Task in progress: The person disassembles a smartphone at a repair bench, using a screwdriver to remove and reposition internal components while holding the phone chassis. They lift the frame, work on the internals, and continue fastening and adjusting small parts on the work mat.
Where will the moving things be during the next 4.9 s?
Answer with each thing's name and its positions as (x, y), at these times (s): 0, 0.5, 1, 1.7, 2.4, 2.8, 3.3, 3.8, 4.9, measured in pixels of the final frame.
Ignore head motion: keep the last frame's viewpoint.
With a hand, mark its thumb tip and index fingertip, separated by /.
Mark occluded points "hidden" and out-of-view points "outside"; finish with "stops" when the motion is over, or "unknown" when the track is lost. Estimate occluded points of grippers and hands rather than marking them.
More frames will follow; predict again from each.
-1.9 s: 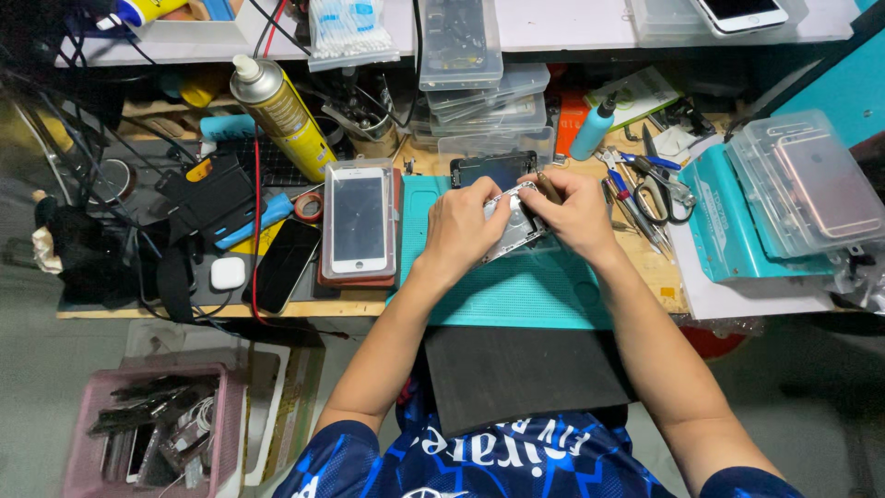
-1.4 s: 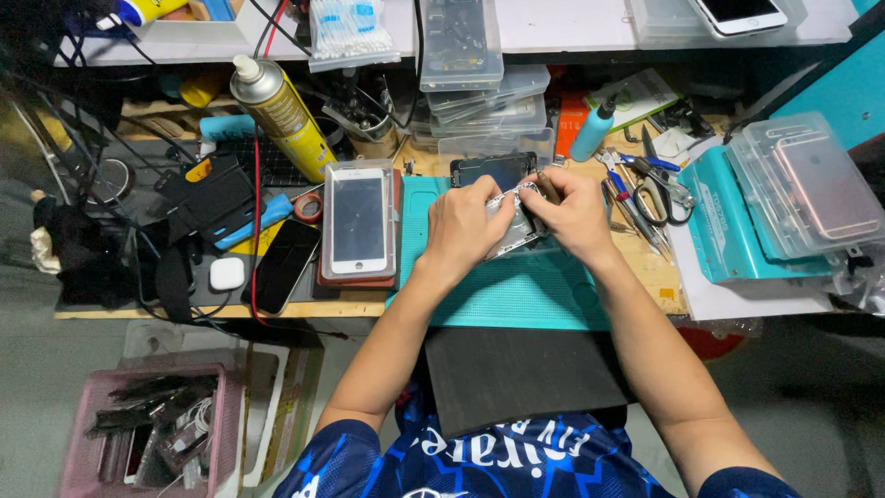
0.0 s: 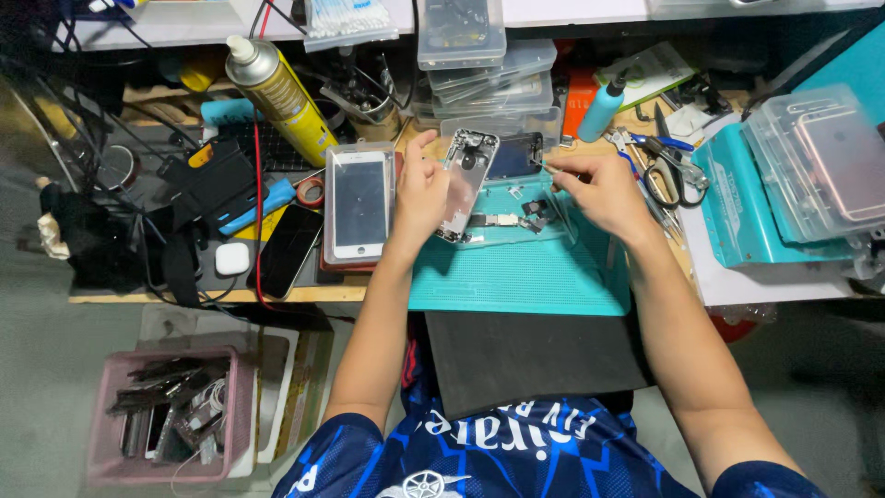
silver phone chassis: (462, 183) (441, 177) (451, 162) (442, 150) (458, 154) (492, 157) (491, 156) (488, 150) (485, 158)
brown-handled precision screwdriver: (570, 173) (544, 191) (546, 173) (520, 175) (538, 153) (549, 169) (549, 171) (545, 171) (543, 176)
left hand: (443, 166)/(434, 132) (413, 174)/(411, 148) (434, 183)/(427, 168) (433, 180)/(436, 163) (462, 172)/(462, 159) (494, 182)/(492, 165) (496, 181)/(494, 171) (494, 174)/(492, 167) (495, 182)/(489, 168)
right hand: (556, 176)/(550, 166) (532, 198)/(532, 187) (539, 180)/(534, 168) (511, 183)/(510, 172) (523, 157)/(516, 152) (532, 171)/(521, 165) (530, 175)/(521, 168) (528, 176)/(527, 166) (526, 181)/(525, 168)

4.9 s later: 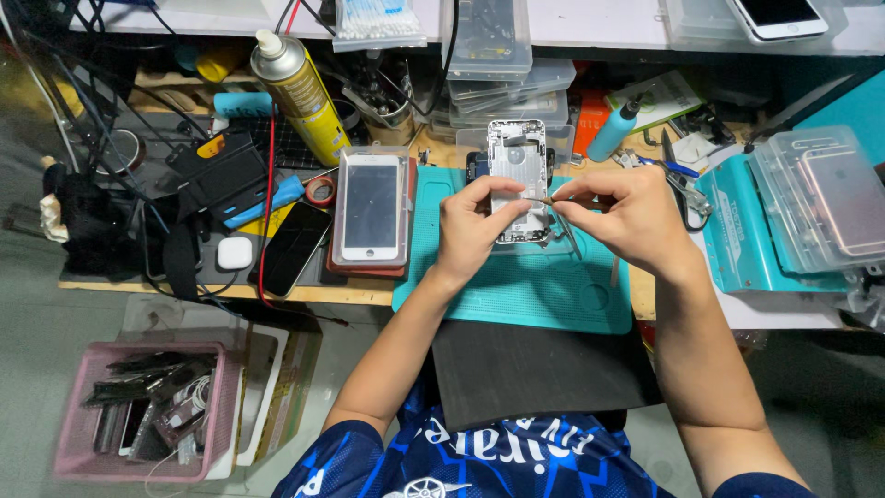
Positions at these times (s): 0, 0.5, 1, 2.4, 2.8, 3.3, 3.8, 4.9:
silver phone chassis: (519, 181) (520, 187) (486, 168) (449, 184) (464, 174) (463, 172) (461, 173) (499, 177)
brown-handled precision screwdriver: (578, 205) (579, 193) (588, 169) (548, 169) (558, 187) (546, 186) (564, 174) (565, 164)
left hand: (526, 206)/(521, 191) (520, 205)/(496, 146) (483, 181)/(444, 129) (442, 200)/(416, 153) (458, 190)/(465, 169) (457, 186)/(469, 177) (469, 190)/(470, 179) (509, 204)/(511, 193)
right hand: (561, 209)/(560, 196) (571, 198)/(568, 181) (582, 180)/(572, 168) (535, 177)/(534, 184) (543, 195)/(543, 193) (531, 192)/(532, 190) (546, 178)/(543, 179) (561, 159)/(554, 164)

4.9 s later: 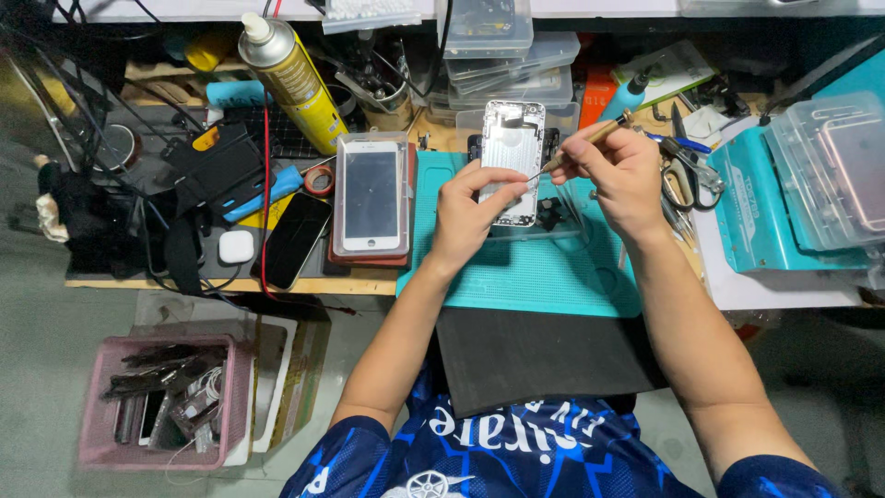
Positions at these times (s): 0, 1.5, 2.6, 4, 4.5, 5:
silver phone chassis: (510, 162) (480, 154) (493, 160) (513, 166) stops
brown-handled precision screwdriver: (579, 145) (585, 136) (561, 179) (574, 181) stops
left hand: (521, 190)/(523, 178) (485, 173)/(483, 171) (500, 177)/(498, 172) (513, 188)/(513, 183) stops
right hand: (575, 141)/(568, 146) (565, 144)/(565, 142) (540, 182)/(536, 167) (559, 188)/(554, 175) stops

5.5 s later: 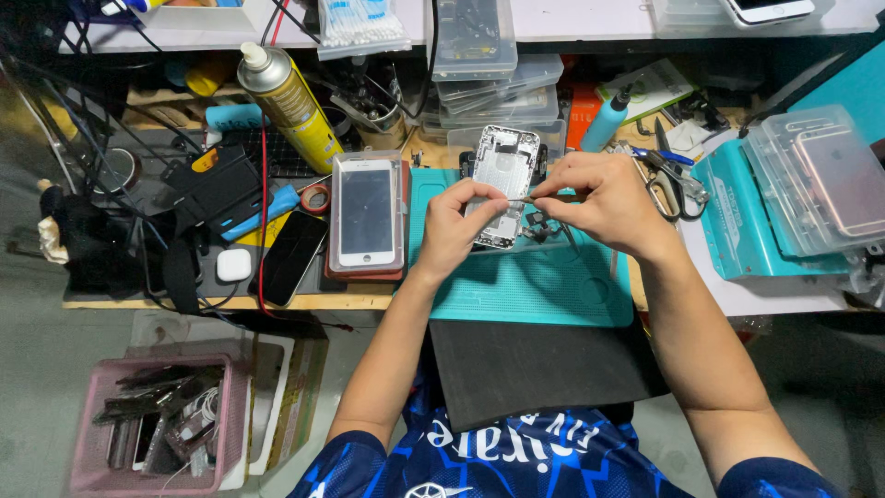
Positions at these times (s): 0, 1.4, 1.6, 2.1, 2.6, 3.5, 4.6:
brown-handled precision screwdriver: (556, 198) (555, 203) (555, 203) (555, 202) (555, 201) (555, 202) (565, 182)
left hand: (501, 205)/(500, 202) (498, 210)/(498, 203) (498, 211)/(499, 204) (498, 212)/(498, 203) (501, 211)/(499, 202) (499, 209)/(499, 201) (486, 200)/(463, 157)
right hand: (540, 207)/(536, 195) (539, 210)/(535, 198) (537, 212)/(534, 199) (539, 211)/(535, 199) (538, 211)/(535, 197) (539, 211)/(534, 198) (546, 190)/(542, 170)

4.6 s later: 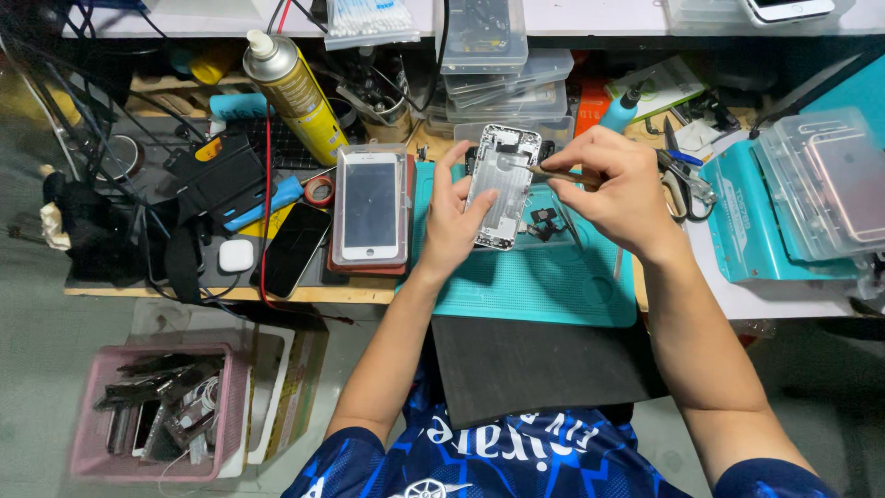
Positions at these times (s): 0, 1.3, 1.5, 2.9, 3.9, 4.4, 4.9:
silver phone chassis: (501, 185) (516, 204) (513, 207) (520, 204) (545, 218) (556, 226) (572, 216)
brown-handled precision screwdriver: (573, 177) (562, 171) (561, 176) (565, 175) (591, 193) (601, 202) (617, 194)
left hand: (492, 194)/(469, 150) (505, 179)/(514, 176) (500, 177)/(506, 173) (502, 175)/(512, 170) (531, 185)/(536, 145) (544, 192)/(555, 154) (563, 174)/(575, 144)
right hand: (553, 185)/(549, 165) (552, 177)/(547, 162) (545, 181)/(540, 166) (545, 179)/(543, 163) (567, 196)/(571, 181) (577, 202)/(583, 186) (593, 193)/(602, 178)

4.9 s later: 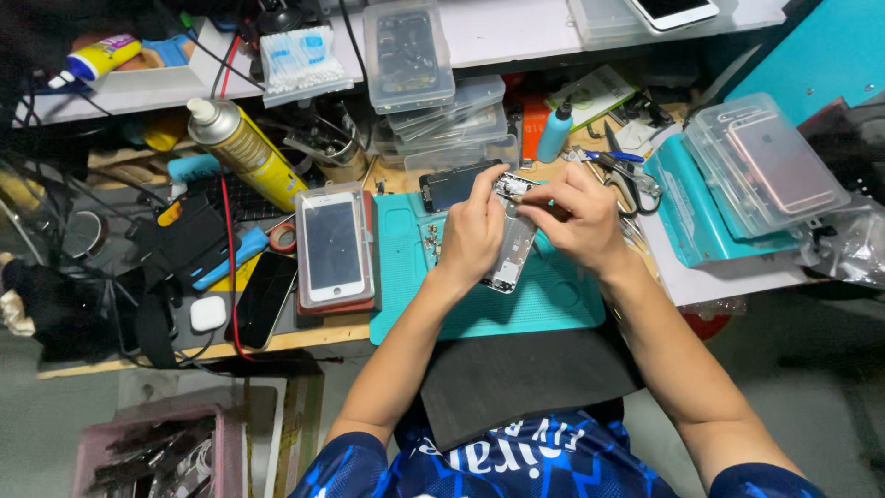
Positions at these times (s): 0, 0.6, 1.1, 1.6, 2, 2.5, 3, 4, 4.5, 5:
silver phone chassis: (510, 231) (531, 220) (523, 220) (518, 219) (514, 220) (510, 221) (507, 235) (491, 219) stops
brown-handled precision screwdriver: (545, 206) (571, 197) (559, 194) (554, 193) (552, 194) (548, 196) (554, 179) (536, 208) stops
left hand: (495, 193)/(502, 165) (518, 184)/(529, 152) (509, 185)/(518, 151) (502, 187)/(509, 152) (499, 185)/(504, 151) (493, 186)/(493, 155) (499, 198)/(498, 181) (483, 188)/(469, 195) (484, 190)/(467, 205) (485, 194)/(466, 211)
right hand: (524, 208)/(528, 193) (547, 198)/(552, 180) (536, 198)/(541, 180) (531, 197)/(537, 181) (525, 196)/(534, 183) (525, 198)/(530, 178) (534, 188)/(532, 183) (515, 197)/(512, 180) (517, 204)/(512, 187) (518, 205)/(511, 188)

